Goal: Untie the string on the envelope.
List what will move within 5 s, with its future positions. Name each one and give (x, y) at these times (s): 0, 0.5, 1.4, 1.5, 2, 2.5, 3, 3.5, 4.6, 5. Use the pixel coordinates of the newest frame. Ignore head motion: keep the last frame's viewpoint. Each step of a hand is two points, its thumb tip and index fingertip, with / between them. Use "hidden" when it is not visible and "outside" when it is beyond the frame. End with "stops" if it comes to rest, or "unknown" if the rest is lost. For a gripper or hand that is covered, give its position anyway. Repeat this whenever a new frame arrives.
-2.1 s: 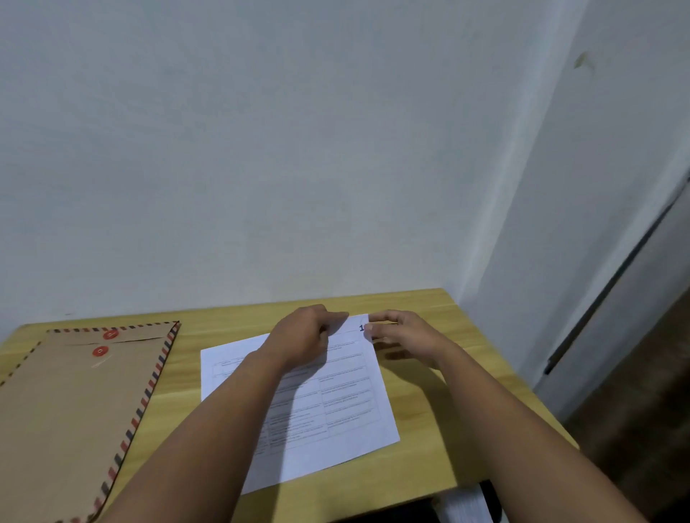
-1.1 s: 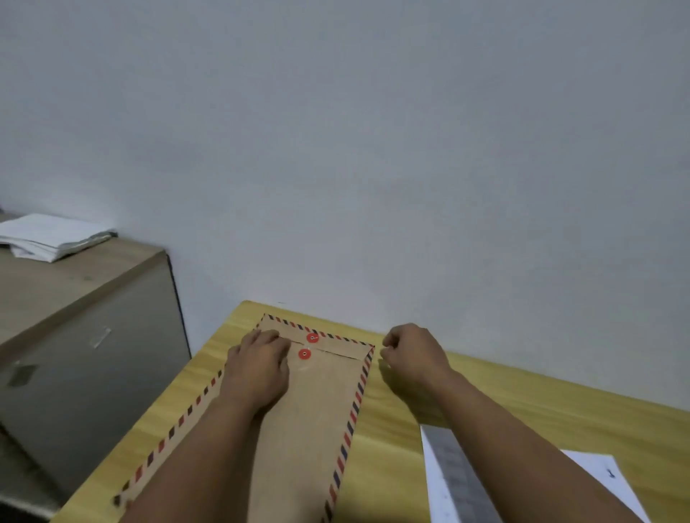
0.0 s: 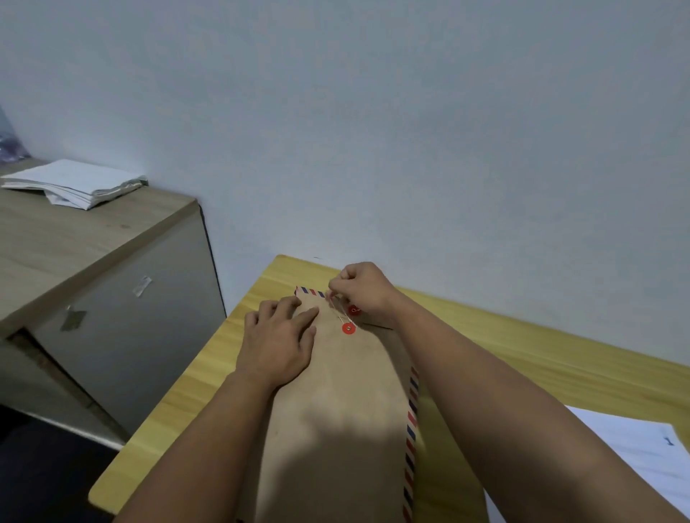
brown string-tie envelope with striped border: (334, 404) (341, 405) (412, 458) (410, 454) (405, 463) (409, 468) (410, 460) (410, 458) (406, 467) (397, 458)
left hand: (313, 330)/(314, 313) (312, 322)/(314, 298) (377, 372)/(371, 342) (376, 373)/(371, 344) (388, 374)/(378, 337) (386, 373)/(377, 335) (378, 365)/(373, 333) (378, 365)/(372, 333) (402, 381)/(385, 344) (410, 375)/(385, 336)
right hand: (334, 292)/(339, 293) (364, 325)/(374, 325) (422, 397)/(433, 396) (438, 382)/(445, 379) (427, 344)/(448, 339) (382, 340)/(396, 345) (452, 384)/(462, 378) (429, 321)/(430, 328) (425, 367)/(417, 326) (438, 334)/(427, 338)

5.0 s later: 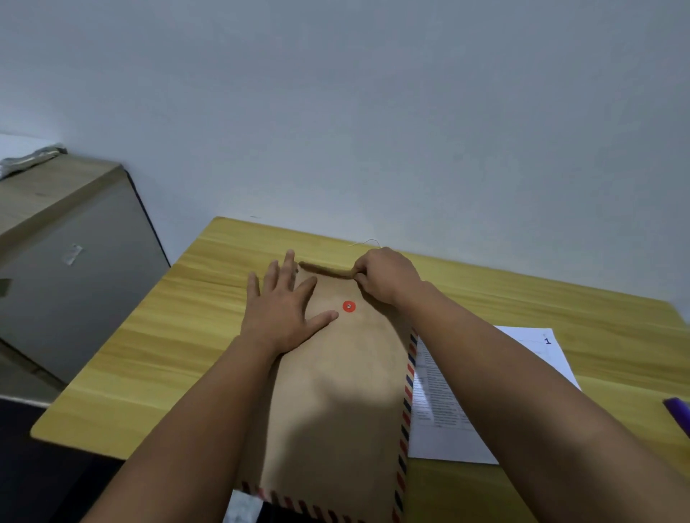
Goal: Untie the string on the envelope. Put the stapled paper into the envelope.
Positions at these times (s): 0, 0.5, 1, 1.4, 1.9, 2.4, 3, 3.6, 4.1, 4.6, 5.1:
white printed paper sheets: (480, 390) (480, 390) (480, 390) (480, 390) (480, 390) (480, 390) (480, 390) (486, 391) (492, 375) (584, 246) (514, 269)
brown string-tie envelope with striped border: (332, 383) (287, 293) (289, 294) (284, 295) (286, 293) (283, 287) (286, 288) (289, 290) (284, 289) stops
left hand: (334, 309)/(316, 280) (373, 319)/(330, 282) (385, 331)/(356, 291) (387, 316)/(359, 275) (366, 320)/(367, 287) (351, 319)/(364, 269) (357, 298)/(370, 266) (362, 288)/(367, 255) (352, 292)/(365, 255) (357, 298)/(371, 266) (358, 295)/(370, 272)
right hand: (363, 275)/(355, 280) (394, 297)/(395, 294) (398, 307)/(394, 311) (390, 297)/(384, 301) (390, 297)/(383, 301) (397, 285)/(409, 245) (446, 284)/(455, 270) (503, 363)/(581, 341) (564, 335)/(556, 319) (669, 179)/(655, 131) (598, 204)/(583, 162)

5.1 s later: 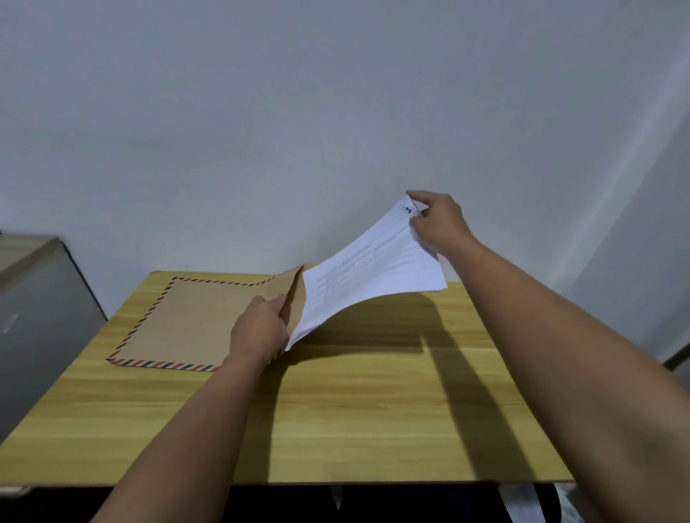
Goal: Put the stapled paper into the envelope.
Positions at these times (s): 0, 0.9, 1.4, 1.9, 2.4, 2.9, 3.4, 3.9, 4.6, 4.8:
white printed paper sheets: (364, 270) (318, 298) (317, 291) (304, 297) (308, 283) (311, 277) (303, 281) (306, 281) stops
brown string-tie envelope with striped border: (210, 321) (213, 323) (211, 323) (204, 331) (218, 320) (221, 318) stops
left hand: (273, 313)/(284, 294) (284, 305)/(284, 292) (284, 302)/(281, 289) (275, 309)/(279, 299) (283, 294)/(283, 282) (283, 293)/(284, 285) (285, 297)/(286, 290) (285, 298)/(285, 282) (287, 292)/(290, 287) (287, 293)/(289, 286)
right hand: (421, 220)/(409, 194) (361, 257)/(364, 228) (360, 264)/(358, 238) (330, 275)/(336, 246) (338, 264)/(328, 250) (331, 254)/(325, 251) (320, 259)/(317, 246) (325, 272)/(326, 269) (329, 280)/(320, 271) (332, 282)/(335, 290)

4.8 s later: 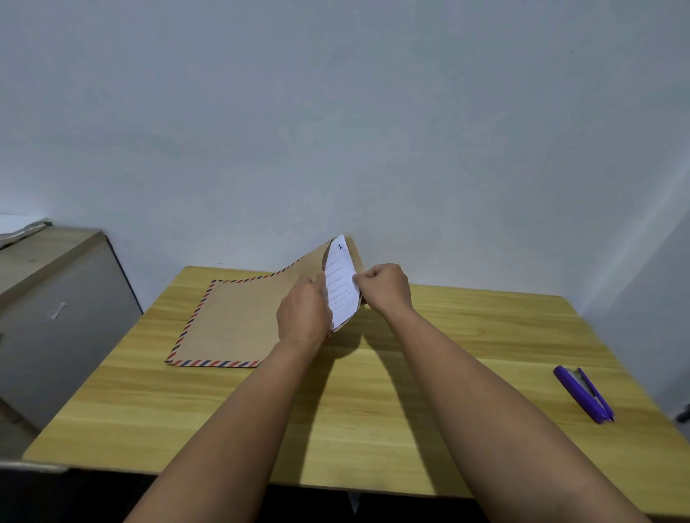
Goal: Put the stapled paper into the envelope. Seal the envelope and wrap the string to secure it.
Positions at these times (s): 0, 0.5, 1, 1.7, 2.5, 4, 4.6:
white printed paper sheets: (342, 285) (338, 288) (333, 301) hidden hidden hidden hidden
brown string-tie envelope with striped border: (254, 315) (257, 317) (254, 318) (323, 358) (364, 390) (377, 398) (377, 395)
left hand: (316, 294)/(319, 287) (317, 304)/(324, 298) (315, 306)/(323, 300) (330, 300)/(327, 288) (328, 332)/(306, 303) (341, 327)/(348, 308) (341, 327)/(348, 308)
right hand: (362, 285)/(364, 293) (350, 297)/(353, 302) (338, 305)/(339, 309) (394, 307)/(376, 253) (370, 312)/(367, 314) (389, 306)/(395, 314) (386, 309)/(381, 311)

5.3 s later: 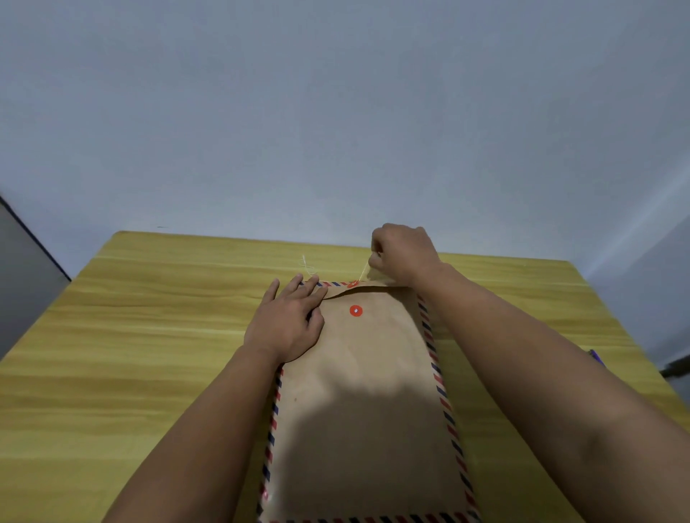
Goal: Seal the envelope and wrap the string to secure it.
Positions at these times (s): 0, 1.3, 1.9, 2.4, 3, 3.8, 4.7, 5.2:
left hand: (315, 309)/(325, 284) (318, 312)/(344, 293) (324, 313)/(336, 296) (345, 326)/(337, 293) (351, 349)/(339, 290) (353, 353)/(334, 279) (354, 351)/(336, 287) (355, 350)/(335, 286)
right hand: (375, 252)/(378, 254) (379, 299)/(378, 302) (371, 307)/(370, 312) (372, 321)/(366, 326) (369, 324)/(378, 329) (328, 292)/(329, 297) (368, 295)/(374, 302) (374, 336)/(385, 336)

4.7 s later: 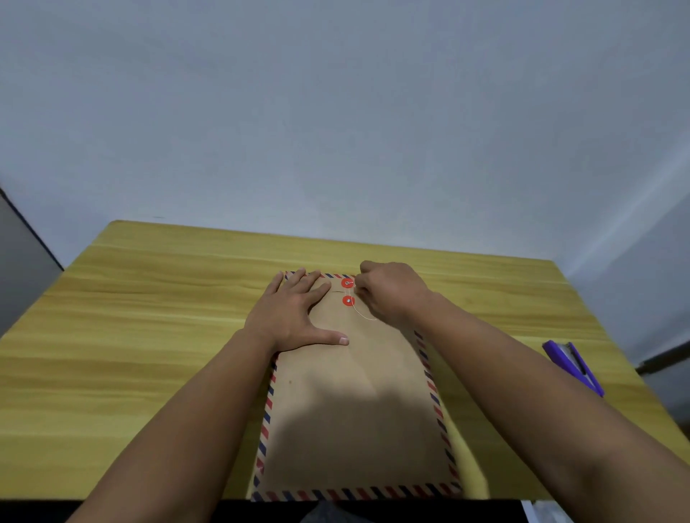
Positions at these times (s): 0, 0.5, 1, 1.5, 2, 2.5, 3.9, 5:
left hand: (347, 339)/(330, 279) (348, 338)/(329, 278) (347, 344)/(316, 272) (346, 344)/(323, 272) (348, 343)/(324, 273) (347, 343)/(323, 273) (348, 341)/(318, 270) (349, 340)/(317, 272)
right hand: (361, 287)/(367, 294) (366, 326)/(376, 326) (335, 318)/(341, 324) (335, 277)/(332, 282) (372, 283)/(376, 289) (390, 277)/(392, 282) (341, 288)/(345, 294) (340, 317)/(337, 326)

